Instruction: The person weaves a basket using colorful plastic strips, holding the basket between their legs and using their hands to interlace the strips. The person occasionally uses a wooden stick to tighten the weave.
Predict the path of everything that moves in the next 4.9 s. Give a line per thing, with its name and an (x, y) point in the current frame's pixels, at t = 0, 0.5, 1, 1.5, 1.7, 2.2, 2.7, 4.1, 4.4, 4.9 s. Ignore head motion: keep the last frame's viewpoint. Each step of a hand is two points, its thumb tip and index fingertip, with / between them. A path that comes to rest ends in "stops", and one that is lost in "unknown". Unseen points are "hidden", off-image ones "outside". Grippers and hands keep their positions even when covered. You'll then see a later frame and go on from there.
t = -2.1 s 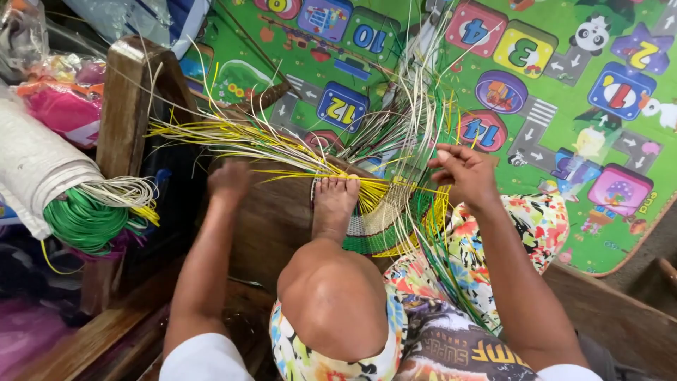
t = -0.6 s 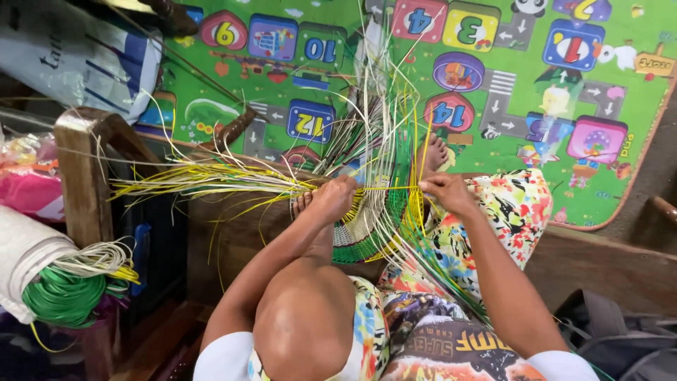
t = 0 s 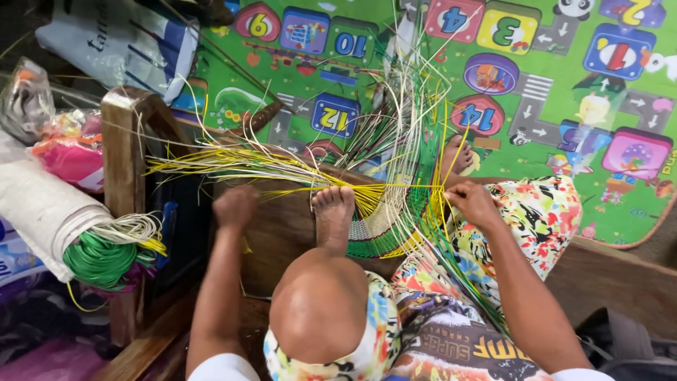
green, yellow and cream woven basket piece with loose strips: (387, 218) (387, 226) (388, 234) (393, 235) stops
left hand: (255, 195)/(247, 197) (377, 181)/(374, 174) (371, 113)/(382, 129) (395, 203)/(393, 197) (396, 204)/(395, 201) (404, 202)/(393, 202) (400, 201)/(395, 201) (404, 206)/(399, 201) (415, 197)/(400, 198) (401, 203)/(399, 201)
right hand: (443, 201)/(444, 200) (438, 182)/(444, 171) (379, 181)/(381, 183) (395, 222)/(400, 224) (406, 177)/(403, 184) (391, 186)/(401, 187) (409, 165)/(410, 182) (426, 203)/(434, 208) (395, 220)/(398, 209) (400, 217)/(408, 219)

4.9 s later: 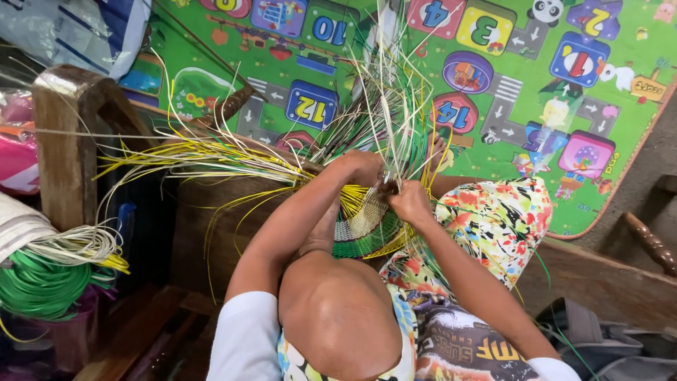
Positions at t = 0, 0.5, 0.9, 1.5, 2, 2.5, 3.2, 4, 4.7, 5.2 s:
left hand: (375, 186)/(374, 184) (373, 191)/(373, 189) (378, 183)/(372, 181) (372, 172)/(370, 180) (377, 185)/(365, 175) (373, 187)/(364, 181) (372, 182)/(371, 173) (372, 183)/(372, 182) (381, 194)/(370, 182) (376, 194)/(366, 185)
right hand: (377, 200)/(385, 202) (377, 191)/(380, 190) (426, 153)/(426, 157) (478, 202)/(469, 206) (445, 160)/(446, 163) (444, 175)/(446, 176) (358, 188)/(370, 187) (366, 211)/(377, 217) (380, 204)/(381, 217) (411, 183)/(408, 188)

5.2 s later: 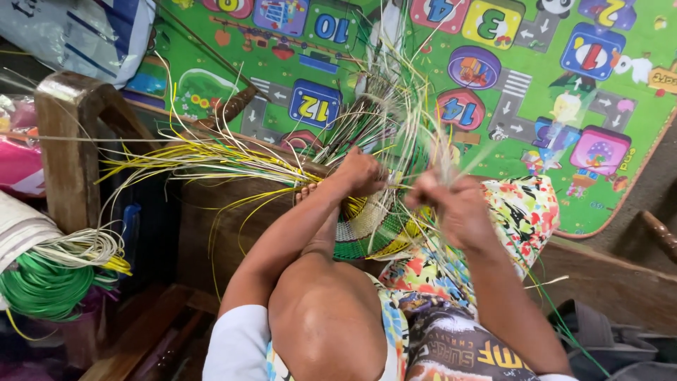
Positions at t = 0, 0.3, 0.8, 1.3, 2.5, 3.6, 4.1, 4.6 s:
right hand: (421, 179)/(419, 184) (381, 182)/(390, 176) (390, 191)/(400, 198) (387, 185)/(396, 188) (388, 209)/(403, 214) (434, 135)/(435, 146) (381, 194)/(388, 204) (392, 178)/(400, 173)

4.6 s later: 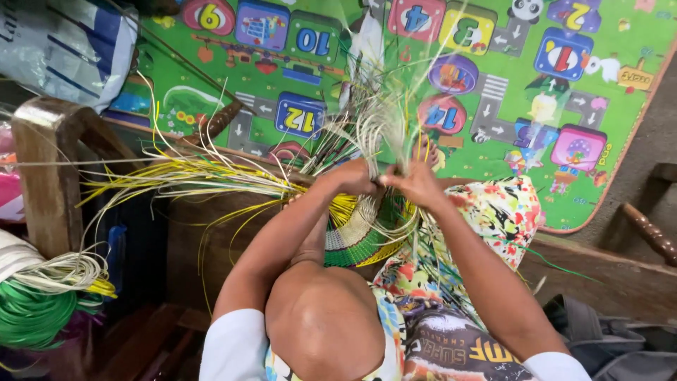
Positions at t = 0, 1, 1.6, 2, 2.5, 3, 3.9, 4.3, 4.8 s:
left hand: (385, 197)/(374, 185) (381, 198)/(371, 190) (388, 190)/(388, 177) (383, 197)/(372, 195) (385, 193)/(377, 186) (395, 192)/(380, 189) (393, 192)/(381, 187) (381, 189)/(368, 188) (388, 185)/(386, 176)
right hand: (379, 186)/(387, 181) (382, 182)/(399, 196) (380, 183)/(407, 190) (386, 215)/(396, 213) (379, 192)/(391, 186) (427, 133)/(434, 129) (421, 149)/(417, 155) (380, 197)/(402, 198) (416, 128)/(424, 134)

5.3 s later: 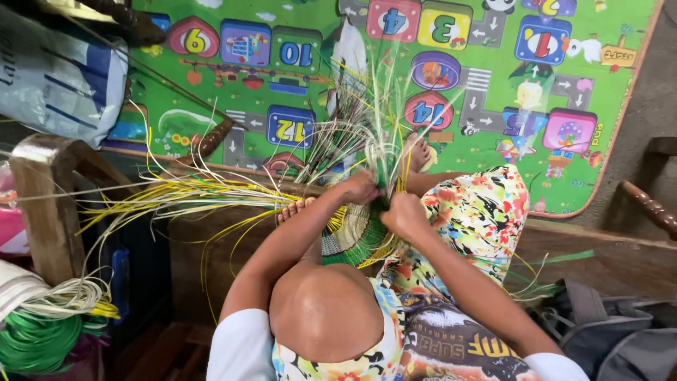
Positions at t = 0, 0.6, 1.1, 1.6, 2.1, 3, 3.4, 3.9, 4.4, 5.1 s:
left hand: (383, 195)/(371, 194) (390, 202)/(376, 195) (394, 192)/(394, 187) (392, 194)/(382, 194) (391, 193)/(390, 185) (394, 199)/(393, 185) (398, 204)/(395, 196) (394, 190)/(392, 190) (397, 204)/(387, 199) (393, 194)/(394, 191)
right hand: (380, 220)/(394, 220) (390, 167)/(409, 183) (387, 190)/(394, 185) (404, 144)/(408, 155) (374, 180)/(383, 175) (376, 196)/(396, 191) (379, 202)/(391, 194) (383, 195)/(393, 191) (402, 164)/(403, 182) (386, 202)/(394, 194)

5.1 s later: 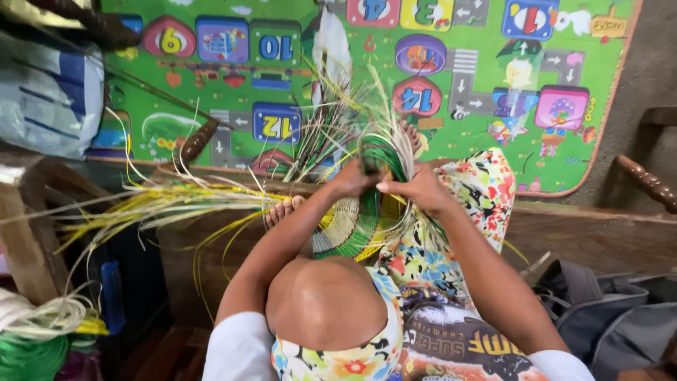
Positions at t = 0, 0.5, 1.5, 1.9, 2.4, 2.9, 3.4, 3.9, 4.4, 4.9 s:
green, yellow and cream woven basket piece with loose strips: (354, 223) (355, 228) (356, 225) (356, 227) (355, 227) (360, 223) (361, 224) (363, 215) (368, 204) (379, 208)
left hand: (385, 183)/(386, 179) (392, 198)/(381, 198) (383, 190)/(382, 186) (391, 189)/(380, 194) (386, 186)/(378, 190) (390, 182)/(377, 178) (395, 183)/(384, 190) (378, 159)/(367, 158) (425, 30)/(429, 36) outside
right hand: (377, 191)/(385, 183) (381, 168)/(418, 173) (398, 157)/(397, 153) (394, 209)/(399, 207) (392, 193)/(405, 198) (393, 168)/(410, 171) (403, 196)/(411, 200) (396, 178)/(404, 179) (444, 180)/(460, 153) (503, 182)/(512, 163)

